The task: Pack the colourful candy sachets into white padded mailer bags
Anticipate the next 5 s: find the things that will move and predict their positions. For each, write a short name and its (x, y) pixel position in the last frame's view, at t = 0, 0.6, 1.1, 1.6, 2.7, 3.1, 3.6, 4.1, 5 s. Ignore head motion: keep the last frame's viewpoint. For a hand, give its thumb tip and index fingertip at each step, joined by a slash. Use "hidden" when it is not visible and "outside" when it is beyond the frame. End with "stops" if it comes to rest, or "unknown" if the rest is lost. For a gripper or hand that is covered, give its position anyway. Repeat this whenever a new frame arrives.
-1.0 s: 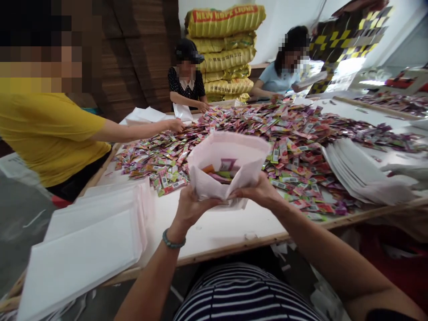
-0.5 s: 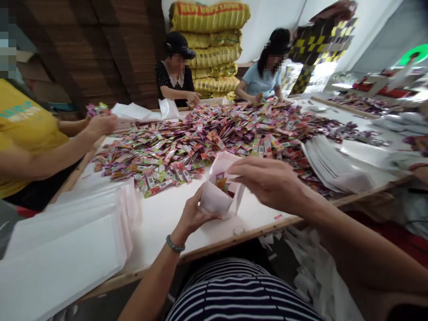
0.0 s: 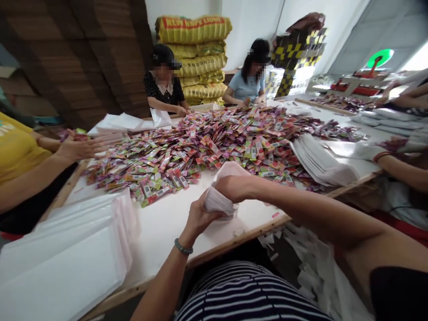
white padded mailer bag: (222, 194) (231, 217) (235, 238) (240, 240) (241, 233) (239, 232) (236, 228) (240, 229) (240, 232)
left hand: (227, 213)/(218, 193) (224, 211)/(223, 211) (214, 205)/(212, 208) (219, 201)/(216, 192) (218, 202)/(218, 199) (225, 212)/(219, 206) (208, 209)/(211, 207) (207, 217)/(214, 208) (212, 224)/(217, 209)
right hand: (222, 196)/(223, 201) (246, 196)/(243, 176) (237, 196)/(239, 202) (222, 195)/(216, 192) (281, 213)/(284, 215) (238, 205)/(237, 204) (233, 195)/(231, 190) (250, 200)/(244, 202) (254, 205)/(241, 204)

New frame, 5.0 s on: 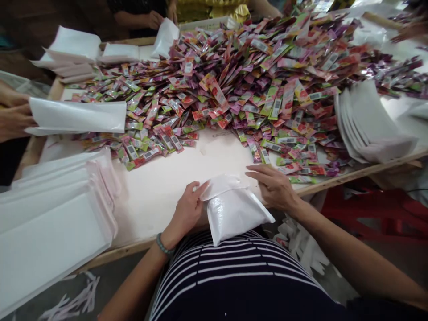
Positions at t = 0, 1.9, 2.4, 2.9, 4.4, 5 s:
white padded mailer bag: (233, 210) (224, 201) (238, 174) hidden hidden hidden
left hand: (201, 198)/(208, 182) (206, 186)/(200, 183) unknown
right hand: (254, 181)/(238, 179) (244, 180)/(238, 173) (270, 163)/(268, 165) (345, 56)/(328, 73) (208, 157)/(208, 156) (200, 172)/(200, 172)

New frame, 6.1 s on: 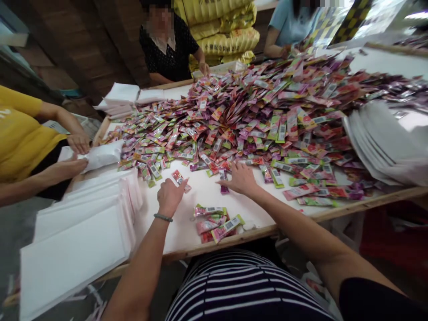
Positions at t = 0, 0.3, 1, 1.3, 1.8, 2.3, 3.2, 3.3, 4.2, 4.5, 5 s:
white padded mailer bag: (75, 257) (75, 257) (75, 257) (75, 257) (75, 257) (75, 257) (82, 261) (79, 262) (172, 201) (178, 195) (171, 196)
bunch of colourful candy sachets: (217, 224) (223, 226) (219, 226) (219, 226) (215, 213) (214, 220) (209, 228) (208, 228) (220, 202) (219, 200) (213, 201)
left hand: (187, 180)/(173, 185) (215, 211)/(213, 209) (204, 202)/(202, 200) (187, 183)/(177, 184) (196, 195)/(202, 191) (219, 233)/(216, 206) (122, 242)/(108, 245) (120, 247)/(113, 244) (198, 203)/(202, 204) (205, 208)/(210, 209) (200, 197)/(201, 200)
right hand: (221, 180)/(231, 164) (239, 177)/(236, 176) (214, 161)/(216, 160) (217, 162)/(214, 161) (223, 207)/(209, 197) (219, 225)/(213, 216) (220, 234)/(202, 221) (222, 232)/(202, 221) (230, 207)/(217, 196) (227, 201)/(218, 196) (220, 206)/(210, 193)

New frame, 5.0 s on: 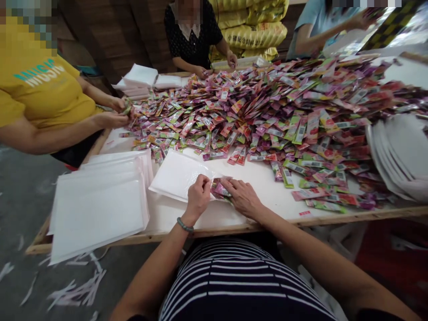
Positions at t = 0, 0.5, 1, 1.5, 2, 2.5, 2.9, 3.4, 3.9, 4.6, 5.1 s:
white padded mailer bag: (182, 178) (181, 179) (190, 180) (221, 163) (216, 171) (191, 177) (185, 175) (194, 221) (206, 217) stops
bunch of colourful candy sachets: (221, 189) (222, 194) (225, 195) (221, 162) hidden hidden hidden hidden hidden hidden hidden
bunch of colourful candy sachets: hidden hidden hidden hidden hidden hidden hidden hidden (226, 170) (223, 177) (228, 182)
green-tipped candy sachet: hidden (232, 211) (244, 208) (240, 173) (219, 121) hidden hidden hidden hidden hidden hidden
left hand: (210, 183)/(211, 186) (212, 184)/(212, 187) (214, 187)/(214, 190) (204, 154)/(200, 161) (196, 164)/(195, 170) (162, 160)/(161, 168) (156, 155)/(156, 161) (224, 215)/(222, 219) (203, 164)/(213, 157) (216, 181)/(222, 163) (225, 189)/(226, 162)
right hand: (228, 195)/(220, 181) (225, 195)/(220, 182) (226, 187)/(222, 186) (245, 175)/(243, 150) (232, 113)/(234, 118) (195, 161)/(199, 159) (209, 148)/(206, 148) (225, 160)/(221, 157) (237, 173)/(238, 164) (251, 159)/(243, 155) (225, 167)/(222, 172)

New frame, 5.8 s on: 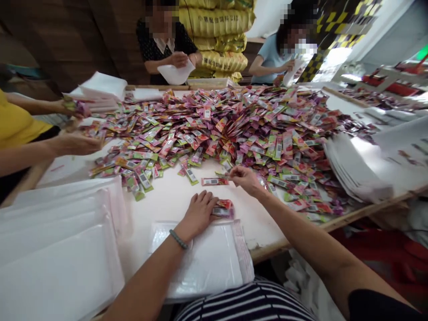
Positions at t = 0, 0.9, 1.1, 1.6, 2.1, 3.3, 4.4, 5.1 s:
white padded mailer bag: (201, 259) (201, 259) (201, 259) (201, 259) (201, 259) (174, 271) (185, 237) (191, 237)
bunch of colourful candy sachets: (223, 209) (222, 209) (221, 210) (221, 205) (216, 202) (212, 201) (241, 213) (234, 228)
left hand: (217, 216)/(219, 200) (222, 222)/(216, 194) (223, 223)/(217, 196) (220, 221)/(213, 186) (214, 208)/(211, 178) (216, 270)/(213, 241) (222, 244)/(217, 212) (232, 247)/(232, 210)
right hand: (227, 179)/(228, 179) (212, 177)/(205, 178) (198, 160)/(191, 158) (208, 175)/(204, 172) (218, 210)/(208, 195) (221, 209)/(210, 195) (251, 220)/(238, 206) (234, 240)/(225, 232)

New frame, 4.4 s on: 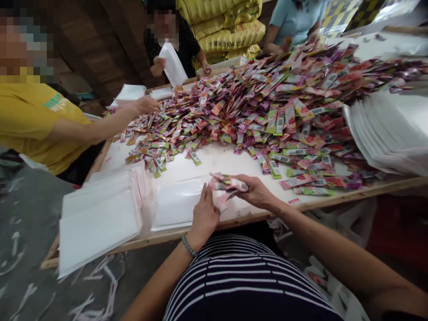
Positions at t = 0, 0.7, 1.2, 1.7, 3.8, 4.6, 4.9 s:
white padded mailer bag: (186, 202) (188, 202) (207, 172) (176, 175) (216, 185) (226, 214) (228, 213)
bunch of colourful candy sachets: (227, 185) (223, 197) (201, 165) (157, 161) hidden hidden hidden
left hand: (212, 208)/(210, 185) (218, 209)/(220, 182) (206, 175)/(207, 152) (160, 176)/(156, 157) (209, 209)/(208, 183) (206, 184)/(213, 184) (207, 177)/(209, 173)
right hand: (236, 190)/(225, 179) (222, 205)/(215, 199) (209, 168)/(208, 167) (157, 178)/(136, 149) unknown

